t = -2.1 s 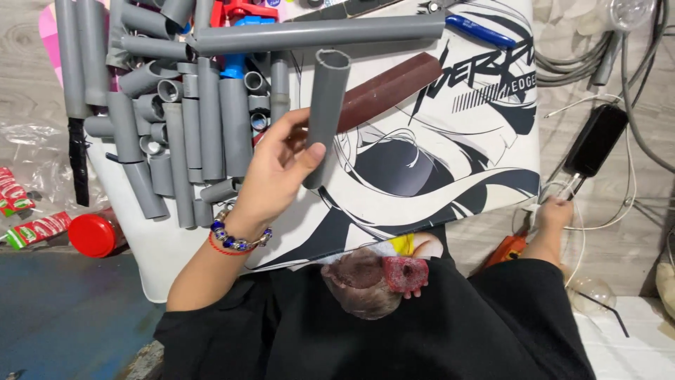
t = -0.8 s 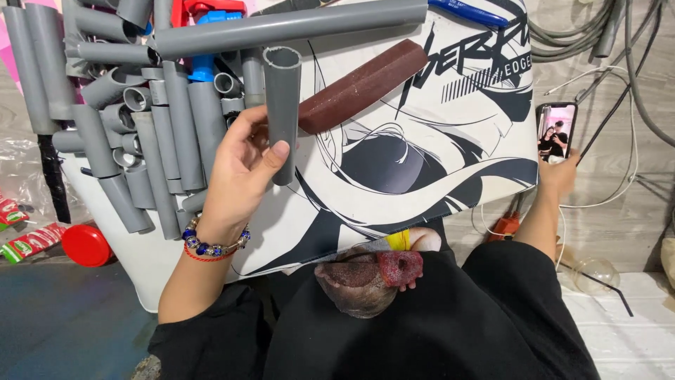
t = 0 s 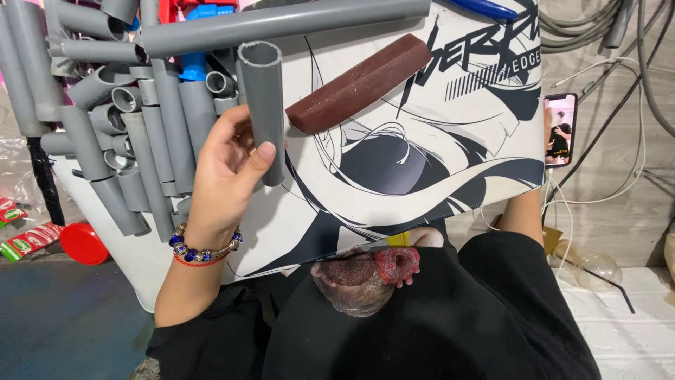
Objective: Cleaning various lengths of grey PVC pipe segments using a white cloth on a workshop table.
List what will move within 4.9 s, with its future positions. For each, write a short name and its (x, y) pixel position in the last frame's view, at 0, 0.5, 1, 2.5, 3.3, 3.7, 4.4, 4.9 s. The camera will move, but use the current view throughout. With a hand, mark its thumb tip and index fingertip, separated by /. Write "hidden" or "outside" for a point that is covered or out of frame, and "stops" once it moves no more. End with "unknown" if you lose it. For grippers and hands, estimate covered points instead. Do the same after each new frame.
short grey PVC pipe: (267, 112) (261, 114) (288, 115) (203, 114) (218, 144) (214, 156) (181, 148) (205, 119)
crumpled white cloth: hidden hidden (603, 106) (301, 128) (319, 118) (340, 135) (343, 163) (331, 113)
black smartphone: (559, 130) (559, 130) (544, 146) hidden hidden hidden hidden hidden
left hand: (271, 145)/(265, 108) (265, 149)/(260, 112) (297, 157)/(296, 97) (229, 134)/(187, 89) (242, 151)/(224, 117) (248, 167)/(216, 138) (226, 167)/(180, 117) (193, 130)/(198, 74)
right hand: (556, 132)/(566, 124) (566, 179)/(576, 170) outside/(649, 106) (301, 139)/(301, 139) (321, 117)/(332, 119) (329, 126)/(340, 126) (332, 144)/(331, 145) (338, 114)/(342, 93)

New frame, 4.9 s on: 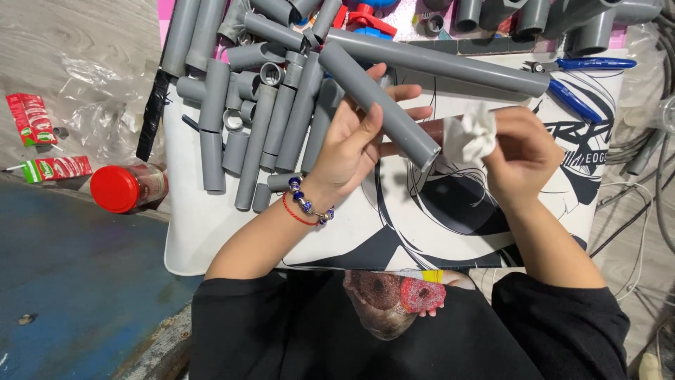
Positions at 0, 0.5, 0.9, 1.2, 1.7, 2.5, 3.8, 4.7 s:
short grey PVC pipe: (380, 106) (386, 117) (368, 107) (383, 116) (400, 138) (381, 132) (373, 146) (377, 119)
crumpled white cloth: (469, 137) (455, 147) (488, 132) (445, 149) (487, 123) (444, 162) (434, 193) (482, 147)
left hand: (378, 110)/(384, 70) (404, 134)/(388, 87) (378, 114)/(367, 82) (394, 124)/(382, 88) (388, 127)/(420, 122) (379, 135)/(416, 131) (411, 134)/(396, 144) (397, 116)/(385, 99)
right hand: (479, 139)/(484, 125) (446, 175)/(455, 160) (493, 135)/(500, 139) (449, 149)/(451, 139) (497, 116)/(496, 113) (448, 167)/(438, 164) (433, 168)/(435, 171) (481, 125)/(481, 127)

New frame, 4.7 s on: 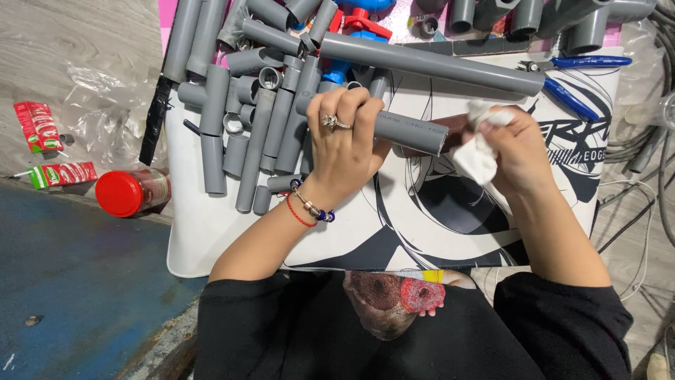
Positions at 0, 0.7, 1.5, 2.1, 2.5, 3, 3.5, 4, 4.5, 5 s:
short grey PVC pipe: (371, 122) (383, 136) (383, 159) (386, 153) (386, 154) (387, 166) (388, 141) (386, 130) (376, 124) (389, 134)
crumpled white cloth: (478, 149) (460, 150) (485, 142) (487, 120) (500, 151) (451, 178) (470, 145) (470, 141) (513, 122) (461, 144)
left hand: (391, 119)/(379, 103) (414, 146)/(395, 122) (405, 174)/(394, 145) (407, 167)/(395, 137) (405, 167)/(392, 140) (412, 187)/(400, 156) (392, 137)/(392, 120) (425, 152)/(407, 115) (408, 137)/(401, 108) (419, 154)/(409, 114)
right hand: (476, 127)/(476, 129) (458, 153)/(447, 150) (497, 145)/(513, 132) (519, 137)/(524, 125) (538, 137)/(518, 129) (454, 186)/(447, 165) (463, 140)/(454, 144) (479, 142)/(476, 132) (518, 119)/(524, 113) (458, 140)/(465, 135)

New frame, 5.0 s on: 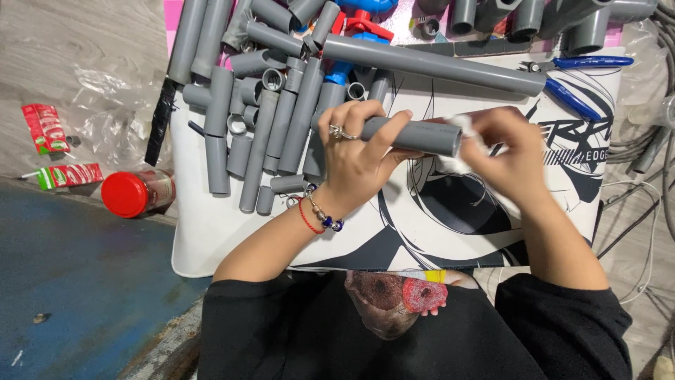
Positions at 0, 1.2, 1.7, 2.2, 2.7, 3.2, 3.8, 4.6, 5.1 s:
short grey PVC pipe: (390, 132) (436, 112) (440, 107) stops
long grey PVC pipe: (435, 64) (435, 64) (450, 46) (376, 78) (357, 92) (352, 106) (369, 94) (362, 101) (367, 112)
crumpled white cloth: (462, 142) (609, 193) (656, 128) (512, 95) (484, 109) (496, 115) (532, 86) (492, 118) (500, 124)
left hand: (420, 152)/(409, 112) (452, 93)/(459, 80) (442, 45)/(470, 35) (345, 68)/(380, 61) (375, 97)/(382, 78) (371, 97)/(392, 95) (369, 107)/(375, 73) (381, 127)/(362, 77) (398, 135)/(378, 97)
right hand: (458, 138)/(466, 133) (627, 196)/(632, 201) outside (515, 91)/(522, 81) (496, 112)/(494, 98) (500, 118)/(494, 109) (530, 90)/(542, 67) (512, 89)/(489, 105) (512, 123)/(514, 119)

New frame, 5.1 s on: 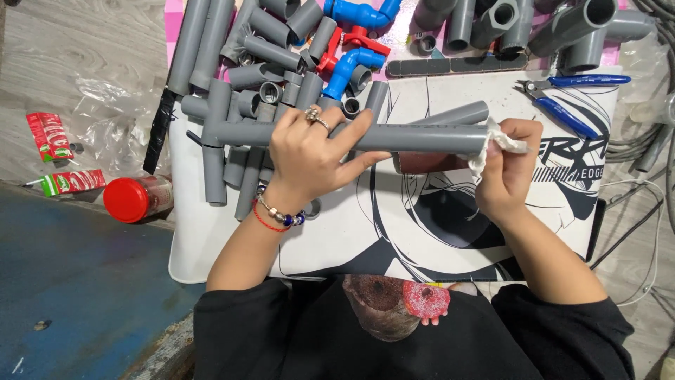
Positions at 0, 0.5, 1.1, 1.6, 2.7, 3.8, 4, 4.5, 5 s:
long grey PVC pipe: (353, 136) (358, 157) (347, 143) (328, 134) (336, 133) (322, 133) (326, 119) (321, 112) (180, 84)
crumpled white cloth: (493, 142) (538, 107) (484, 163) (486, 160) (475, 177) (469, 191) (489, 179) (496, 158) (491, 133)
left hand: (387, 156)/(368, 117) (394, 191)/(374, 138) (389, 169)/(360, 128) (367, 136)/(368, 119) (369, 138)/(357, 115) (350, 135)/(362, 126) (351, 123)/(345, 99) (344, 123)/(322, 83) (133, 96)/(150, 53)
right hand: (504, 143)/(507, 138) (550, 92)/(549, 95) (490, 161)/(478, 151) (476, 143)/(464, 148) (481, 152)/(466, 159) (460, 162)/(453, 182) (487, 151)/(471, 166) (503, 131)/(488, 145) (476, 127)/(483, 125)

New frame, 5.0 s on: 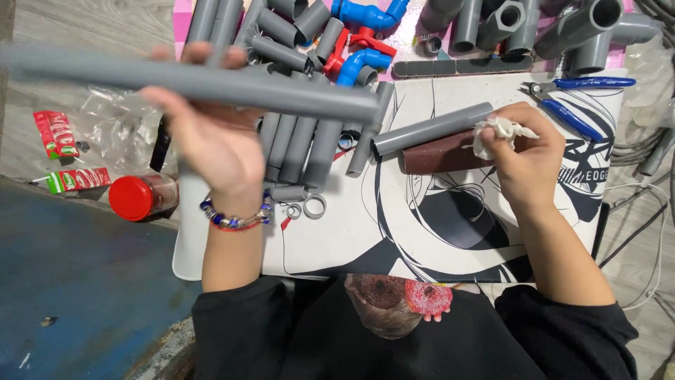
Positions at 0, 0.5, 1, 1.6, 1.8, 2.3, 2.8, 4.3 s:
long grey PVC pipe: (192, 83) (312, 103) (312, 104) (323, 120) (382, 128) (430, 101) stops
crumpled white cloth: (498, 135) (471, 130) (451, 167) (498, 165) hidden hidden hidden (285, 130)
left hand: (148, 95)/(165, 53) (294, 92)/(287, 60) (328, 109)/(298, 78) (346, 120)/(313, 90) (393, 156)/(384, 131) (448, 242)/(450, 239) (414, 129)/(428, 123) (285, 58)/(277, 34)
right hand: (483, 129)/(490, 128) (488, 147)/(479, 113) (450, 173)/(457, 167) (507, 157)/(509, 137) (481, 160)/(483, 128) (512, 115)/(514, 77) (531, 111)/(539, 67) outside

